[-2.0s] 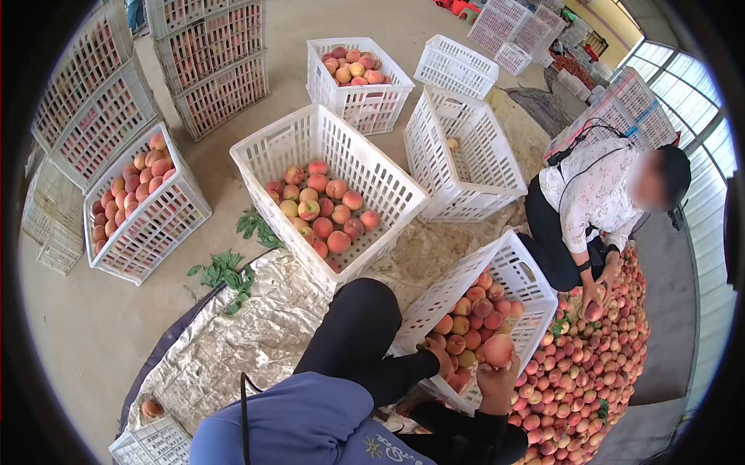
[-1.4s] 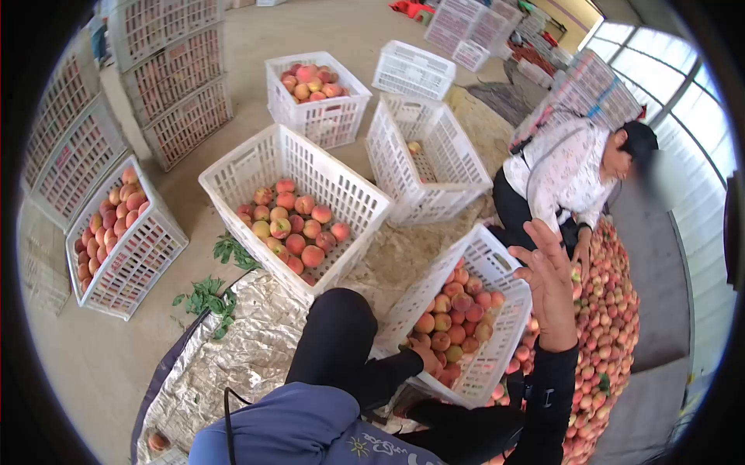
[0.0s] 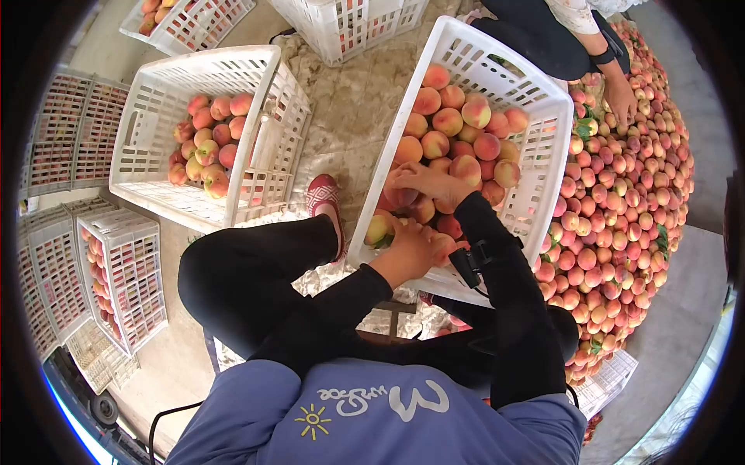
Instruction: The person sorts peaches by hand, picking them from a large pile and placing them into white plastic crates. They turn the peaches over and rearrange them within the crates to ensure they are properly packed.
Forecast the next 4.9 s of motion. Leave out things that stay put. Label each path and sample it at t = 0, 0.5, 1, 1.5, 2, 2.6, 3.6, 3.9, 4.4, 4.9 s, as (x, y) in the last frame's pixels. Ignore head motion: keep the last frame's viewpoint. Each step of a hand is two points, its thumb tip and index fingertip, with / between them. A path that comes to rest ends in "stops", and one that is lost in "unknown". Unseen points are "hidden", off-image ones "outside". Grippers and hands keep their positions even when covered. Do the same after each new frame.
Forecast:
dark red peach: (402, 192) (395, 191) (405, 198) (416, 206) hidden hidden (389, 201) stops
left hand: (429, 254)/(441, 241) (410, 231)/(420, 207) (403, 191)/(406, 183) (393, 196)/(403, 183) (412, 237)/(435, 208) (414, 241)/(433, 209) (426, 243)/(455, 205) (427, 243)/(455, 204) (442, 243)/(466, 207) (451, 250)/(475, 221)
right hand: (395, 176)/(396, 173) (389, 200)/(387, 188) (454, 178)/(462, 151) (420, 219)/(416, 194) (444, 192)/(438, 171) (461, 195)/(472, 172) (497, 172)/(503, 156) (479, 226)/(479, 205) (463, 233)/(476, 211) (479, 133)/(494, 104)

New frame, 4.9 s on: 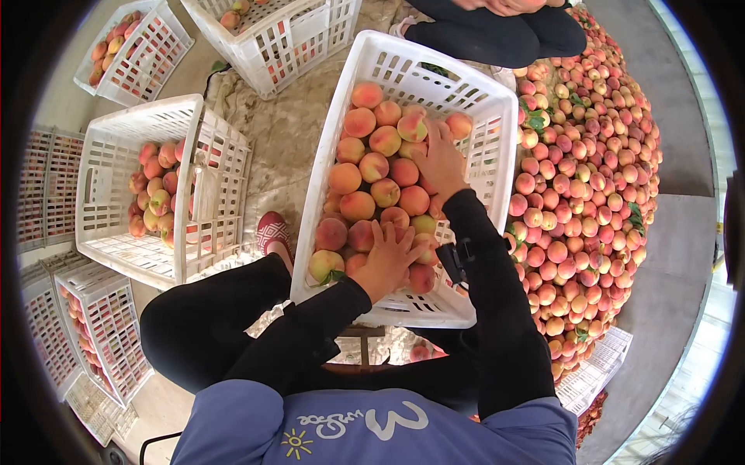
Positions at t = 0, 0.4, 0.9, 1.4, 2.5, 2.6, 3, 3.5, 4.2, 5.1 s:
orange-pink peach: hidden hidden hidden hidden (505, 397) (505, 397) (436, 181) (425, 199) (429, 215) hidden
left hand: (404, 273)/(424, 241) (406, 279)/(423, 243) (405, 280)/(425, 242) (405, 273)/(426, 242) (403, 269)/(422, 240) (404, 270)/(424, 242) (405, 270)/(421, 243) (405, 269)/(420, 243) (400, 251)/(423, 206) (403, 259)/(435, 214)
right hand: (415, 149)/(427, 116) (427, 178)/(431, 150) (452, 235)/(447, 212) (439, 233)/(443, 212) (572, 409)/(595, 386) (538, 361)/(562, 323) (416, 184)/(429, 160) (430, 181)/(430, 182) (419, 210)/(424, 201) (494, 313)/(507, 311)

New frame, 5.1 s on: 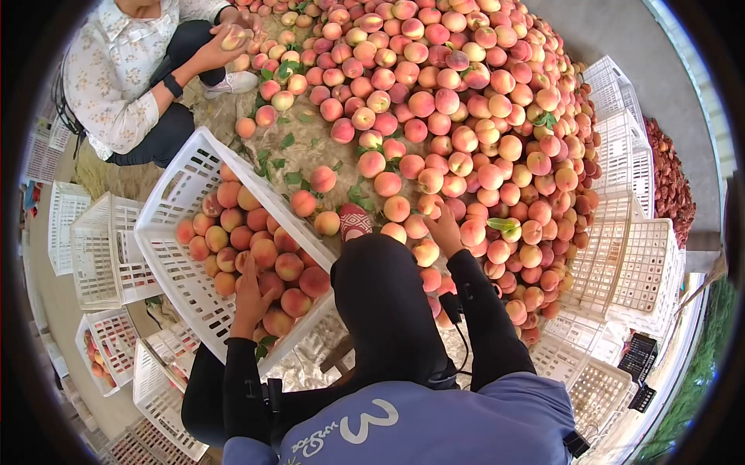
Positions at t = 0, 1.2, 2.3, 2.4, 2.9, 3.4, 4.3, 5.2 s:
yellow-pink peach: (431, 207) (191, 246) (243, 276) stops
left hand: (277, 293)/(251, 252) (277, 280)/(250, 262) (219, 268)/(209, 257) (218, 247)/(210, 233) (232, 234)/(218, 216) (238, 300)/(229, 285) (204, 254)/(201, 242) (225, 268)/(221, 256)
right hand: (424, 220)/(437, 202) (176, 250)/(185, 222) (253, 203)/(237, 180) (257, 207)/(241, 185) (247, 203)/(241, 187) (245, 201)/(244, 188) stops

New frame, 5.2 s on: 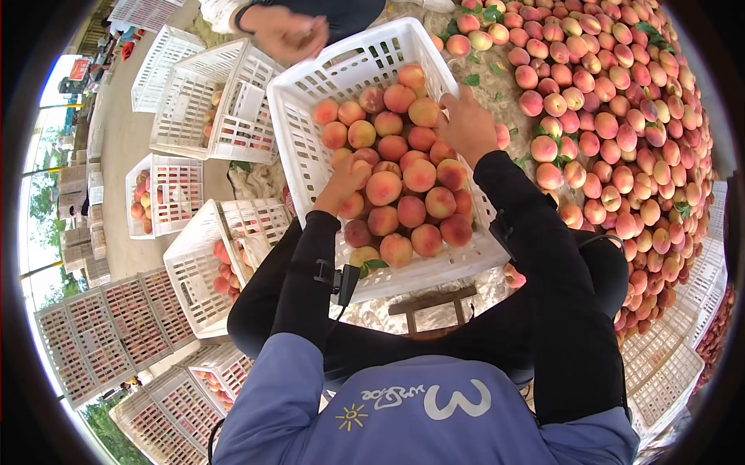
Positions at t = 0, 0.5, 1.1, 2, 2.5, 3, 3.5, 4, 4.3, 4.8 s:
red peach: hidden hidden hidden (587, 234) (628, 157) (379, 152) (387, 152) stops
left hand: (367, 171)/(365, 155) (358, 158)/(358, 157) (375, 177)/(359, 153) (372, 176)/(357, 152) (374, 179)/(359, 156) (375, 182)/(354, 159) (388, 169)/(377, 142) stops
right hand: (440, 115)/(445, 107) (441, 114)/(446, 107) (608, 97)/(601, 72) (575, 234)/(592, 227) (636, 171)/(630, 135) (376, 164)/(376, 133) (393, 165)/(393, 138) (632, 207)/(636, 193) (568, 262)/(576, 254) (567, 180)/(578, 160)

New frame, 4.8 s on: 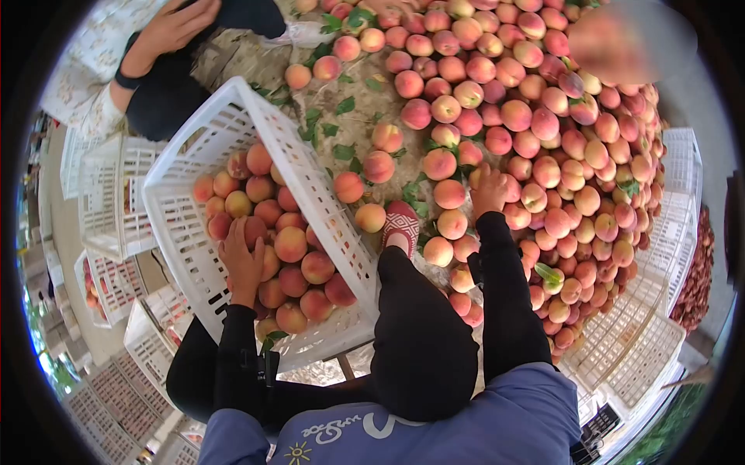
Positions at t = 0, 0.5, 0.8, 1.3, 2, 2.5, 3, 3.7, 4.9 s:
pink-red peach: (483, 180) (383, 156) (259, 218) (292, 202) (278, 213) (266, 222) (291, 198) (272, 213) hidden
left hand: (261, 240)/(244, 216) (260, 241)/(241, 222) (256, 242)/(240, 226) (263, 241)/(240, 220) (271, 249)/(263, 234) (274, 248)/(245, 224) (275, 247)/(245, 221) (283, 248)/(254, 213) (277, 245)/(254, 209)
right hand: (475, 189)/(485, 165) (374, 172)/(369, 133) (237, 244)/(247, 200) (273, 205)/(275, 189) (219, 247)/(206, 230) (307, 223)/(282, 206) (338, 195)/(318, 169) (258, 209)/(264, 195) (488, 194)/(493, 186)

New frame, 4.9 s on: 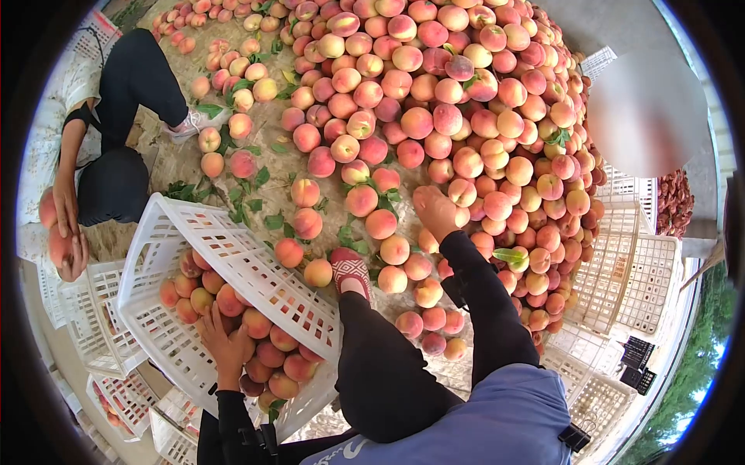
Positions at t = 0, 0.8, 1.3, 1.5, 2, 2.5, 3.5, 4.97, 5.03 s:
pale yellow and pink peach: (426, 198) (321, 209) (180, 324) (191, 320) stops
left hand: (245, 326)/(213, 302) (246, 327)/(211, 306) (243, 330)/(211, 314) (242, 328)/(214, 312) (241, 339)/(214, 320) (206, 334)/(185, 312) (216, 333)/(183, 319) stops
right hand: (417, 210)/(419, 199) (337, 177)/(300, 193) (172, 336)/(172, 316) (192, 326)/(178, 315) (189, 321)/(184, 316) (196, 326)/(185, 319) (178, 302)/(167, 279) (162, 327)/(156, 298) (164, 329)/(156, 301)

